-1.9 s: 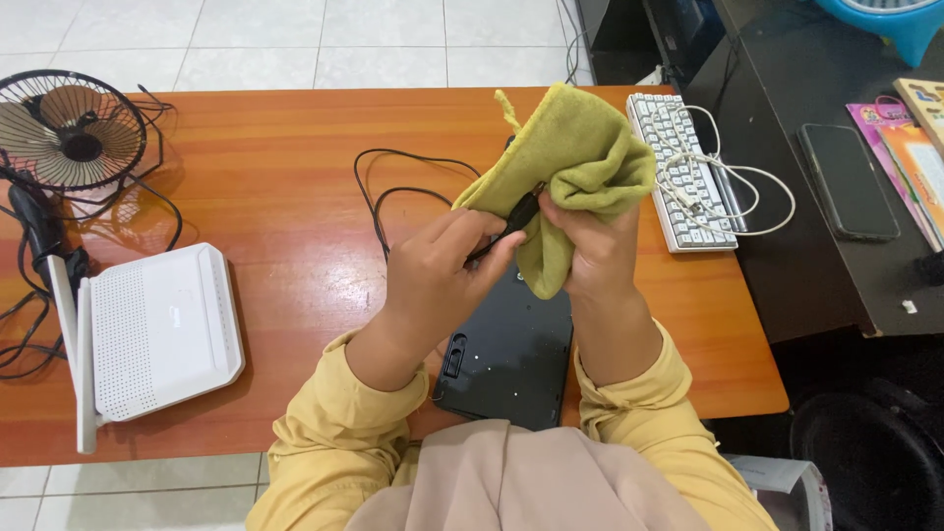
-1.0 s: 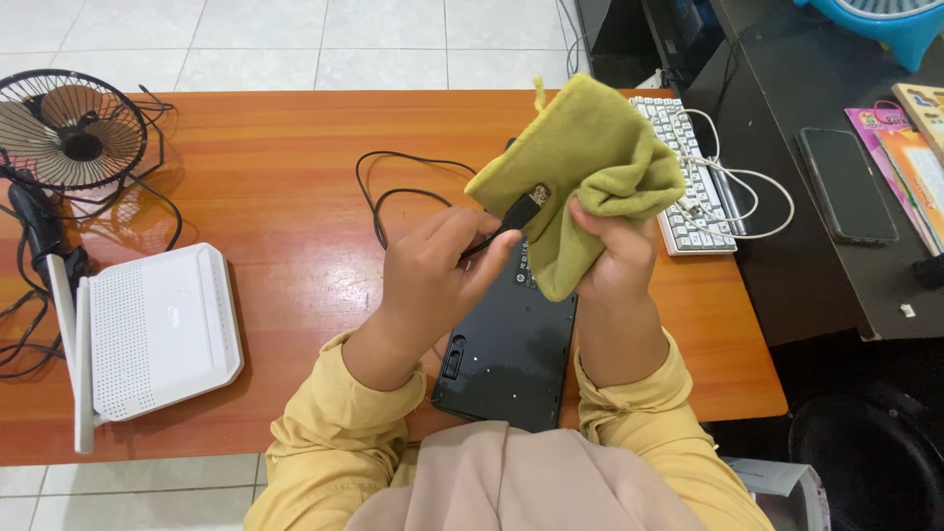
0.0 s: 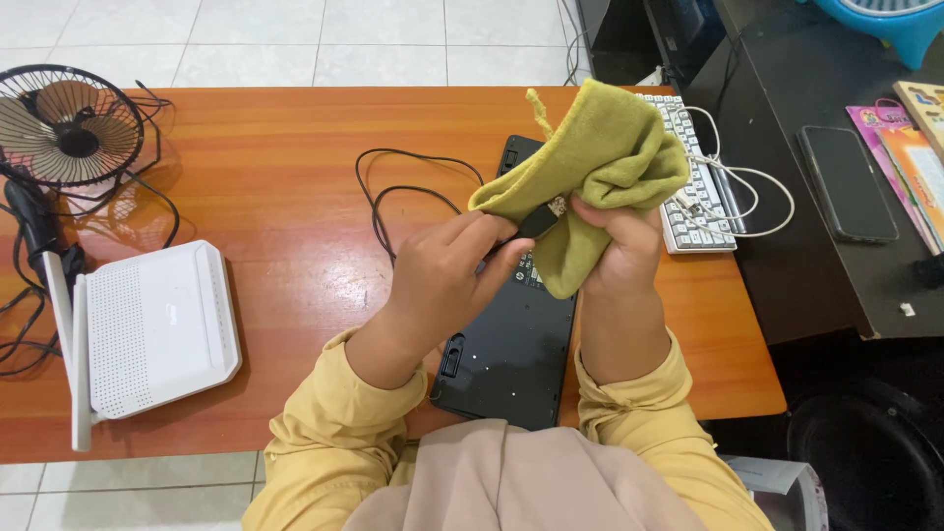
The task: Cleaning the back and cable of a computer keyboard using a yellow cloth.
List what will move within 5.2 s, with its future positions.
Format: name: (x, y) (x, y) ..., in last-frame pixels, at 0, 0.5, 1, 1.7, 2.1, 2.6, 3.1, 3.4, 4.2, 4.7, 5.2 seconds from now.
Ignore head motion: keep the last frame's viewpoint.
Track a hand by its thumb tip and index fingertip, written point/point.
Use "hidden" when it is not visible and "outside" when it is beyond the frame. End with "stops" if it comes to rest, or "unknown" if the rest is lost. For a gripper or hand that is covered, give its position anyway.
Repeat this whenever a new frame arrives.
yellow cloth: (593, 165) (592, 166) (592, 158) (597, 156) (601, 152) (597, 161) (606, 165) (589, 174) (598, 182) (617, 154) (572, 170)
black USB keyboard cable: (533, 224) (521, 217) (517, 209) (513, 211) (515, 209) (520, 218) (521, 217) (517, 221) (522, 227) (510, 217) (522, 220)
left hand: (530, 245)/(507, 236) (513, 230)/(501, 231) (506, 218)/(496, 222) (512, 227)/(491, 218) (513, 227)/(494, 213) (520, 236)/(501, 222) (515, 232)/(497, 225) (504, 224)/(490, 233) (510, 231)/(492, 236) (503, 228)/(482, 229) (520, 236)/(497, 222)
right hand: (590, 199)/(605, 144) (570, 199)/(583, 153) (550, 183)/(594, 148) (551, 187)/(581, 151) (565, 187)/(603, 139) (558, 195)/(598, 151) (583, 202)/(613, 135) (565, 207)/(581, 154) (557, 217)/(586, 159) (606, 183)/(623, 126) (581, 210)/(596, 137)

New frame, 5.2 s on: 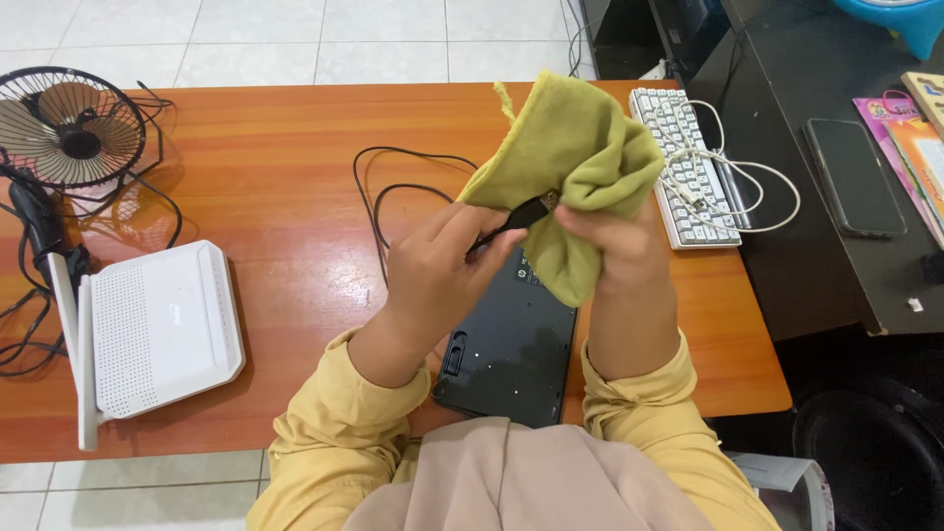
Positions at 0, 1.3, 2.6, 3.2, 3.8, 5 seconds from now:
yellow cloth: (572, 165) (581, 165) (593, 158) (617, 153) (605, 153) (583, 158)
black USB keyboard cable: (522, 217) (521, 201) (532, 212) (548, 206) (530, 209) (507, 177)
left hand: (520, 232)/(497, 218) (507, 218)/(496, 220) (514, 229)/(500, 219) (521, 234)/(509, 226) (512, 227)/(501, 212) (483, 225)/(470, 193)
right hand: (582, 206)/(596, 132) (609, 175)/(599, 127) (585, 200)/(602, 135) (590, 174)/(620, 118) (622, 166)/(620, 122) (647, 141)/(617, 108)

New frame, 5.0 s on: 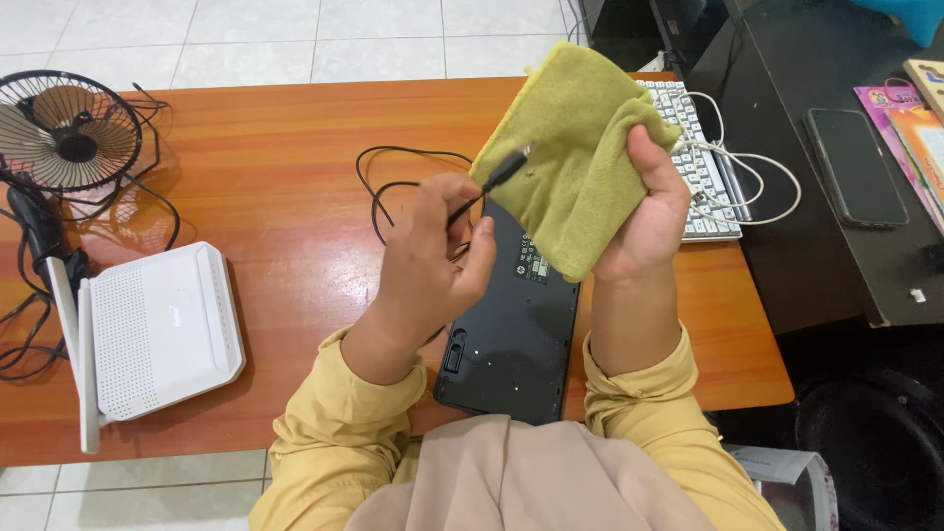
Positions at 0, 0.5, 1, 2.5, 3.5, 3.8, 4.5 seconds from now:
yellow cloth: (578, 150) (565, 157) (606, 144) (522, 230) (541, 187) (513, 217) (532, 185)
black USB keyboard cable: (501, 171) (532, 183) (570, 177) (457, 196) (430, 256) (478, 246) (456, 266)
left hand: (478, 220)/(464, 188) (511, 229)/(512, 215) (512, 226)/(515, 206) (487, 224)/(501, 188) (322, 280)/(346, 243) (479, 227)/(463, 212) (479, 231)/(459, 240)
right hand: (642, 133)/(612, 100) (553, 196)/(564, 143) (634, 144)/(632, 108) (478, 248)/(497, 204) (508, 200)/(538, 164) (483, 229)/(506, 200) (499, 175)/(543, 159)

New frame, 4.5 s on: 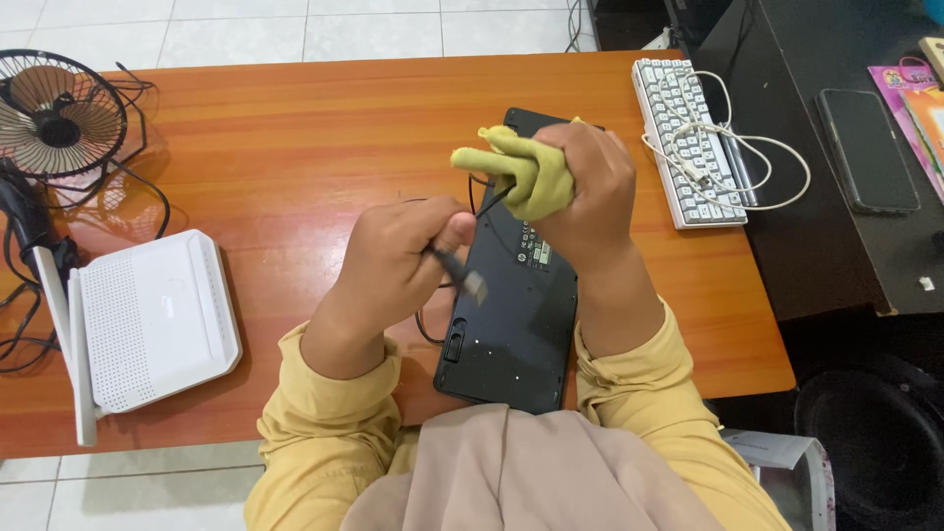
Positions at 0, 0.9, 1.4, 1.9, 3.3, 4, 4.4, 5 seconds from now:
yellow cloth: (528, 173) (518, 151) (456, 201) (506, 142) (567, 149) (563, 185) (639, 198) (609, 158)
black USB keyboard cable: (450, 258) (415, 217) (372, 285) (417, 261) (444, 155) (413, 222) (430, 222) (424, 223)
left hand: (473, 222)/(453, 231) (391, 247)/(400, 276) (266, 405)/(308, 390) (384, 250)/(399, 270) (419, 160)/(402, 149) (524, 246)/(526, 231) (542, 254)/(542, 234) (524, 231)/(524, 212)
right hand: (493, 162)/(539, 145) (496, 156)/(527, 124) (456, 212)/(465, 182) (478, 162)/(493, 131) (672, 110)/(603, 89) (587, 186)/(563, 150) (758, 173)/(673, 171) (654, 161)/(615, 118)

